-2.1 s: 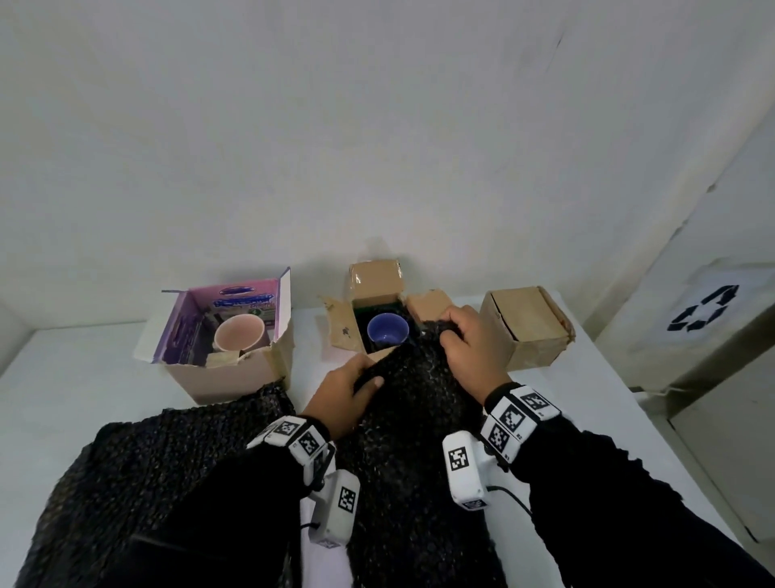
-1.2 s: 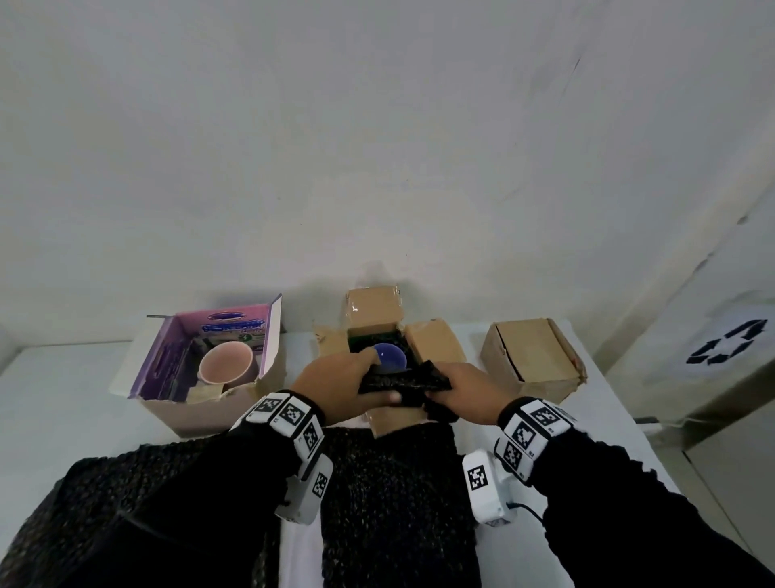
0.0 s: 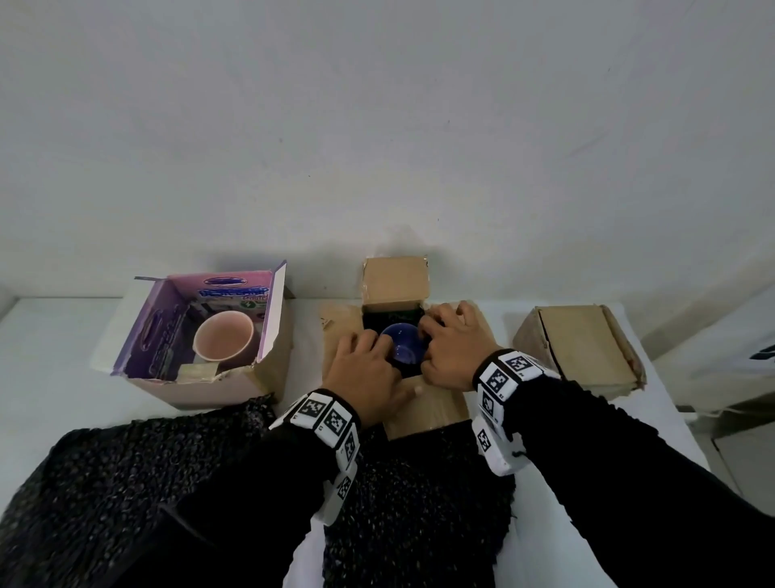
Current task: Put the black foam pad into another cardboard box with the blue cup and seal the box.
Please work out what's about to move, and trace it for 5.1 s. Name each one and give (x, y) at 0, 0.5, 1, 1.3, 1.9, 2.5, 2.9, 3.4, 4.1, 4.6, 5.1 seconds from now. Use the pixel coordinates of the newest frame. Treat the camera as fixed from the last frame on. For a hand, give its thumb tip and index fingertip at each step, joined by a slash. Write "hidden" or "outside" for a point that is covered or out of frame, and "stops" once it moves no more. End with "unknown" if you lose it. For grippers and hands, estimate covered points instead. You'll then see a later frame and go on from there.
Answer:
black foam pad: (412, 361) (418, 364) (384, 327) (372, 352) (373, 345) (378, 344) (381, 349) (385, 351) (399, 319) stops
left hand: (419, 384)/(393, 380) (389, 389)/(388, 380) (391, 384)/(381, 375) (358, 367)/(352, 350) (364, 370)/(360, 358) (373, 387)/(365, 372) (377, 388)/(366, 367) (378, 388)/(366, 373) (375, 388)/(367, 378) (369, 381)/(359, 370) (379, 395)/(380, 357)
right hand: (419, 358)/(428, 352) (430, 349)/(432, 347) (443, 346)/(438, 349) (403, 355)/(404, 347) (380, 343)/(385, 340) (390, 344)/(373, 338) (394, 348)/(365, 343) (398, 348)/(373, 337) (402, 381)/(403, 367) (401, 382)/(404, 375) (410, 383)/(396, 362)

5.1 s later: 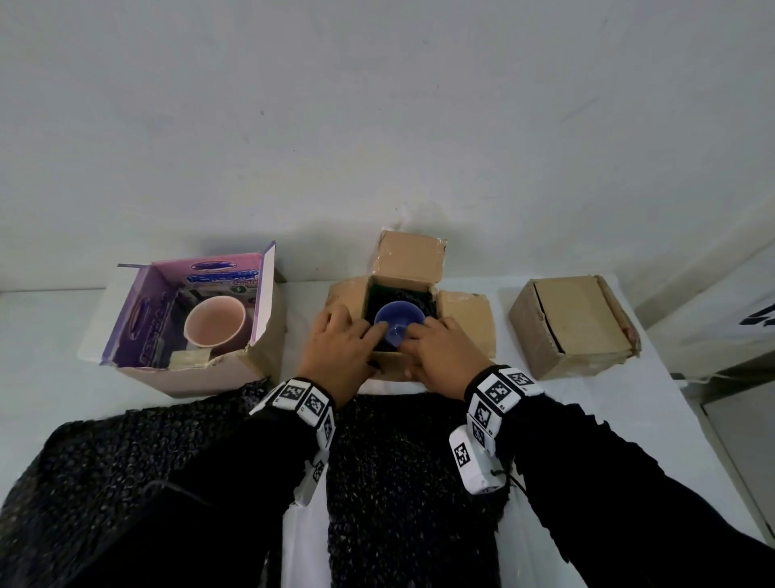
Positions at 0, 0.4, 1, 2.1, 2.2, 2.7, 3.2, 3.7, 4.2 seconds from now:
black foam pad: (412, 487) (412, 487) (412, 487) (423, 406) (427, 405) (417, 382) (414, 298) (399, 298) (396, 301)
open brown cardboard box with blue cup: (400, 325) (399, 328) (397, 330) (396, 356) (396, 356) (396, 356) (396, 356) (399, 330) (399, 330)
left hand: (376, 374)/(376, 336) (374, 379)/(371, 360) (373, 375)/(376, 358) (373, 393)/(372, 388) (394, 402)/(377, 377) (369, 404)/(376, 377) (368, 301)/(370, 284) (377, 312)/(376, 302) (375, 315)/(375, 308)
right hand: (408, 360)/(393, 340) (398, 359)/(415, 333) (401, 370)/(425, 334) (445, 384)/(450, 373) (434, 411)/(444, 397) (436, 412)/(427, 400) (446, 300)/(448, 281) (411, 313)/(414, 291) (419, 311)/(427, 312)

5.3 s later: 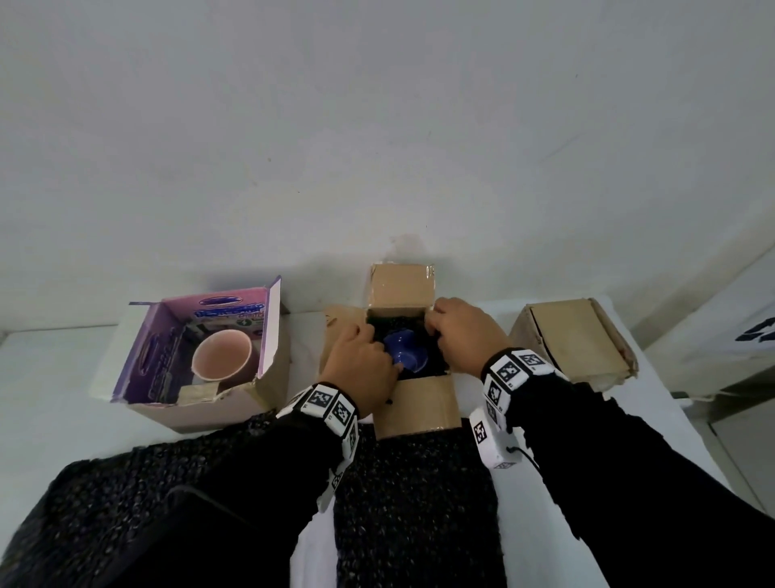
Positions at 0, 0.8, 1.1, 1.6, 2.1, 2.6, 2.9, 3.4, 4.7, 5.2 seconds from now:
black foam pad: (400, 325) (402, 328) (393, 325) (395, 326) (391, 323) (379, 318) (379, 317) (387, 318) (390, 341) hidden
black foam pad: (418, 509) (418, 509) (418, 509) (418, 509) (418, 509) (418, 509) (418, 509) (418, 509) (415, 468) (402, 253)
open brown cardboard box with blue cup: (407, 358) (407, 357) (404, 356) (400, 355) (399, 350) (394, 341) (391, 342) (393, 347) (396, 377) (396, 377)
left hand: (400, 364)/(378, 370) (374, 368)/(379, 342) (385, 360)/(380, 352) (410, 390)/(381, 366) (396, 388)/(370, 364) (386, 382)/(382, 366) (387, 381)/(378, 377) (381, 384)/(381, 372) (372, 402)/(348, 396) (352, 265)/(355, 216)
right hand: (446, 339)/(434, 334) (419, 354)/(418, 346) (421, 357)/(413, 343) (434, 346)/(428, 337) (422, 352)/(420, 328) (405, 347)/(394, 317) (397, 342)/(398, 324) (405, 349)/(418, 335) (436, 377)/(431, 359) (464, 248)/(458, 214)

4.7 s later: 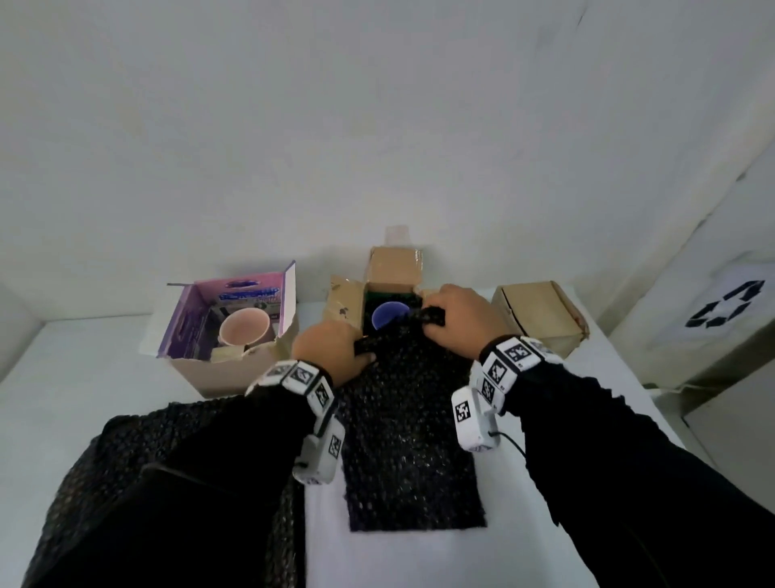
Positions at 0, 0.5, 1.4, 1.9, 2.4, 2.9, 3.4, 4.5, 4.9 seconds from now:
black foam pad: (409, 418) (395, 224) (395, 286) (392, 287) (393, 290) (394, 305) (390, 326) (393, 345) (390, 351)
open brown cardboard box with blue cup: (391, 306) (391, 306) (391, 306) (391, 306) (392, 324) (390, 345) (391, 371) stops
left hand: (373, 350)/(354, 349) (359, 230)/(361, 195) (386, 325)/(372, 340) (369, 333)/(373, 332) (378, 352)/(370, 349) (370, 379)/(361, 371) (365, 332)/(347, 335) (371, 348)/(378, 309) (369, 340)/(375, 331)
right hand: (424, 325)/(420, 313) (440, 216)/(435, 190) (409, 343)/(412, 330) (411, 328)/(403, 326) (417, 365)/(422, 357) (414, 359)/(410, 349) (418, 309)/(432, 306) (422, 336)/(407, 318) (419, 340)/(404, 332)

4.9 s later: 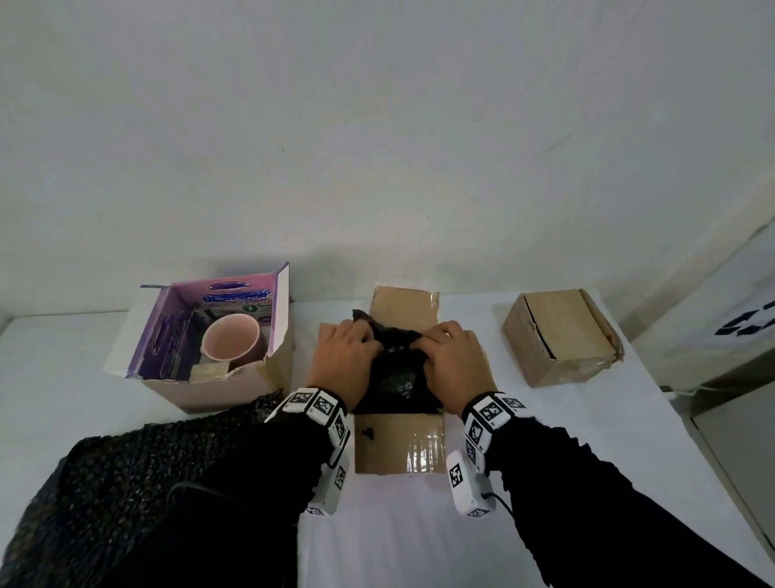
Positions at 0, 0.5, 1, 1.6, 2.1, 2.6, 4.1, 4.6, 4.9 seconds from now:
left hand: (373, 359)/(379, 347) (383, 375)/(371, 361) (381, 378)/(367, 357) (383, 375)/(368, 361) (376, 383)/(366, 371) (373, 383)/(357, 392) (387, 430)/(368, 396) (370, 423)/(355, 424) (372, 422)/(361, 418)
right hand: (430, 360)/(413, 349) (412, 359)/(426, 371) (419, 369)/(412, 361) (429, 352)/(424, 356) (442, 364)/(440, 373) (438, 381)/(428, 367) (406, 426)/(419, 410) (404, 434)/(408, 396) (405, 437)/(408, 408)

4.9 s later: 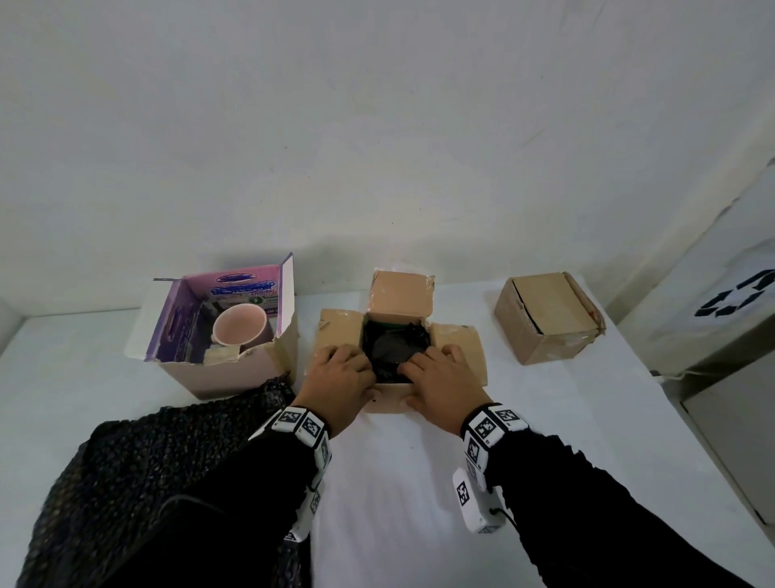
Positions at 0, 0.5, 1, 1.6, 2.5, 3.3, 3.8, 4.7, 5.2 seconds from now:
black foam pad: (395, 348) (398, 348) (391, 349) (384, 345) (376, 352) (387, 348) (391, 349) (391, 347) (389, 343)
left hand: (375, 395)/(365, 394) (376, 388)/(378, 382) (393, 384)/(366, 385) (368, 385)/(353, 380) (365, 392)/(357, 380) (375, 390)/(362, 384) (363, 400)/(358, 394) (366, 398)/(367, 382) (375, 399)/(365, 386)
right hand: (406, 409)/(408, 383) (408, 391)/(415, 379) (410, 350)/(409, 335) (409, 351)/(410, 347) (376, 344)/(374, 339) (410, 366)/(418, 356) (418, 398)/(413, 376) (420, 395)/(412, 381) (427, 396)/(417, 376)

